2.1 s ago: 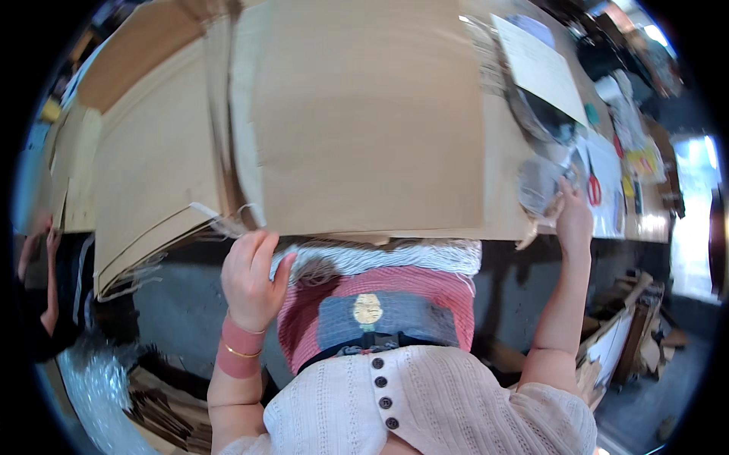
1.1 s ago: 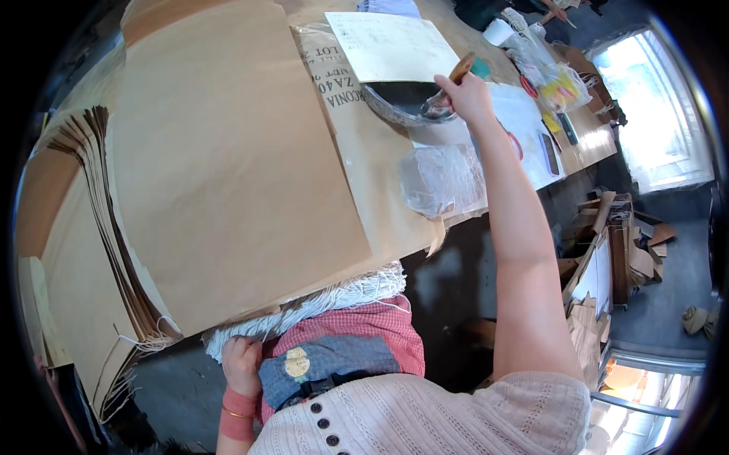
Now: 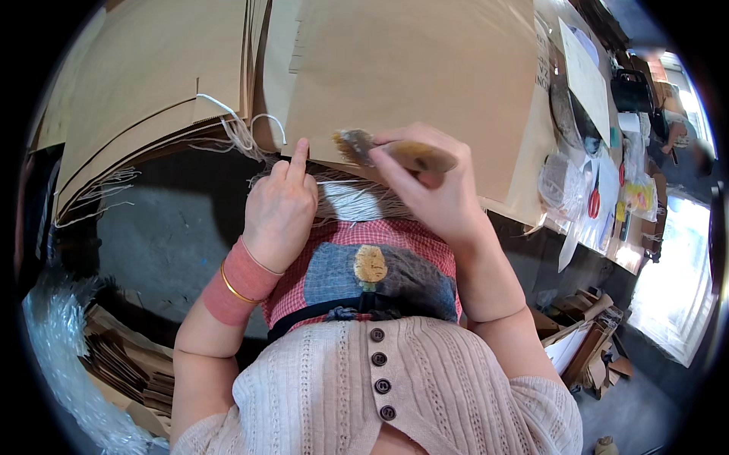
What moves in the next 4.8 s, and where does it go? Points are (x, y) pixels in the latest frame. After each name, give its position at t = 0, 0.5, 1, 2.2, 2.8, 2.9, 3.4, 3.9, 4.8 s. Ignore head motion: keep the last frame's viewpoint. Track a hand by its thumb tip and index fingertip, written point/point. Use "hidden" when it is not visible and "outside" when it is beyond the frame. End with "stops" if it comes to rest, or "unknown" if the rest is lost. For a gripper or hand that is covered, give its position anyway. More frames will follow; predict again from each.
wooden-handled glue brush: (396, 152) (508, 167) (575, 203) stops
brown paper bag: (410, 74) (410, 74) (410, 74) (410, 74) (412, 80) (408, 75) (409, 81) (417, 46) (131, 31)
white string: hidden hidden (359, 239) (411, 156) (408, 158) (398, 157) (406, 160) (351, 152) (251, 146)
left hand: (296, 194)/(297, 193) (284, 193)/(285, 195) (321, 259)/(321, 257) (290, 127)/(290, 118) (308, 169)/(327, 143) (309, 157)/(310, 139) (380, 184)/(387, 134) (331, 158)/(288, 103) (57, 184)/(57, 186)
right hand: (386, 157)/(390, 148) (501, 160)/(510, 171) (569, 209)/(571, 195) (488, 179)/(502, 171) (478, 183)/(480, 175) (477, 176)/(479, 171) (412, 176)/(428, 136) (494, 175)/(510, 165) (250, 77)/(244, 56)

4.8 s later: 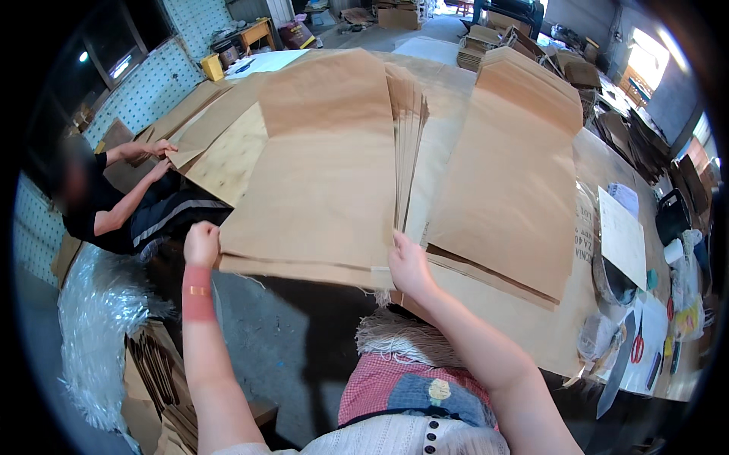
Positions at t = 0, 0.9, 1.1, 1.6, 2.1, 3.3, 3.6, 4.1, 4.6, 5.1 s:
wooden-handled glue brush: (604, 350) (604, 350) (604, 350) (604, 350) (604, 350) (604, 350) (609, 346) (639, 294) (634, 285) (562, 326)
brown paper bag: (317, 171) (330, 168) (346, 128) (379, 105) stops
brown paper bag: (507, 176) (507, 176) (507, 176) (505, 193) (510, 198) (500, 256) (502, 249) stops
stack of paper bags with strings: (401, 154) (332, 178) (345, 138) (359, 118) stops
stack of plain paper bags: (505, 188) (505, 188) (505, 188) (507, 197) (514, 210) (497, 267) stops
white string: (382, 296) (368, 246) (379, 182) hidden hidden hidden hidden hidden hidden hidden
left hand: (216, 229)/(213, 230) (273, 228)/(284, 220) (297, 170)/(307, 167) (439, 211)/(430, 200) (438, 191)/(434, 201) (428, 324)/(453, 265) (431, 311)/(449, 252) (450, 326)/(473, 279) (399, 356)/(406, 348) (402, 364)/(403, 360)
right hand: (395, 252)/(392, 234) (481, 330)/(475, 327) (493, 324)/(489, 320) (562, 269)/(568, 269) (562, 261)/(550, 271) (527, 352)/(544, 319) (599, 365)/(604, 341) (637, 289)/(636, 295) (632, 276)/(633, 289) (564, 332)/(571, 319)

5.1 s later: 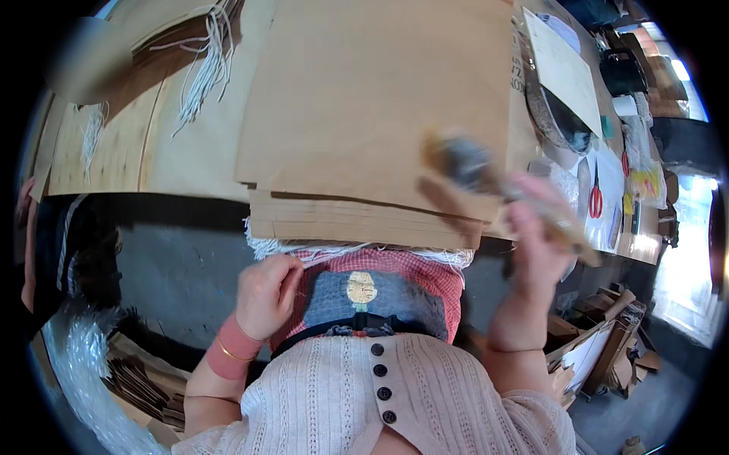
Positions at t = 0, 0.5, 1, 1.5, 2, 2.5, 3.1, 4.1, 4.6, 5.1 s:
wooden-handled glue brush: (507, 191) (395, 199) (470, 197) (560, 201) (571, 208) stops
brown paper bag: (382, 97) (382, 97) (382, 97) (382, 97) (382, 97) (382, 97) (382, 97) (394, 103) (411, 95) (396, 59)
white string: (330, 254) (341, 222) (341, 227) (340, 228) (365, 305) (411, 167) (408, 174) (385, 181) (490, 202) hidden
left hand: (292, 274)/(291, 269) (292, 208)/(291, 203) (283, 207)/(288, 199) (285, 197)/(281, 200) (322, 348)/(314, 346) (264, 145)/(264, 145) (263, 145)/(264, 138) (289, 155)/(286, 146) (314, 175)/(283, 125) (299, 195)/(295, 207)
right hand: (511, 200)/(522, 178) (383, 194)/(387, 179) (466, 189)/(469, 190) (576, 190)/(568, 187) (423, 281)/(414, 270) (510, 202)/(508, 197) (487, 205)/(500, 202) (471, 183)/(485, 171) (473, 199)/(504, 187) (495, 211)/(497, 198)

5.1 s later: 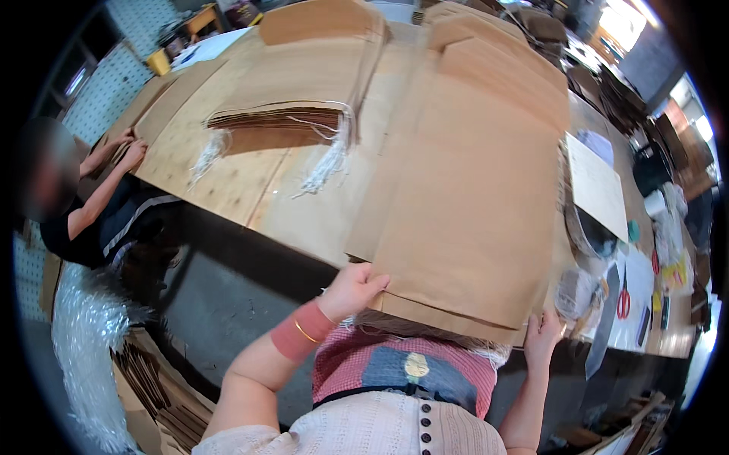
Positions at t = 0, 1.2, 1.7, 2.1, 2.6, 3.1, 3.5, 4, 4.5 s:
wooden-handled glue brush: (592, 305) (590, 310) (501, 301) (449, 265) (522, 289) (508, 286) (585, 293) (597, 308) (597, 308)
brown paper bag: (473, 188) (295, 161) stops
white string: hidden hidden (395, 320) (408, 303) (403, 302) (402, 303) (398, 303) (419, 354) (455, 267)
left hand: (388, 276)/(381, 285) (390, 336)/(391, 333) (372, 329)/(377, 322) (367, 279)/(371, 273) (361, 277)/(368, 271) (367, 274)/(365, 270) (368, 274)/(363, 274) (391, 357)/(385, 350) (368, 237)/(369, 236)
right hand: (533, 317)/(535, 306) (593, 327)/(591, 311) (507, 295)/(503, 290) (446, 257)/(450, 264) (505, 267)/(509, 285) (499, 276)/(499, 283) (597, 288)/(591, 284) (474, 354)/(468, 341) (524, 297)/(525, 294)

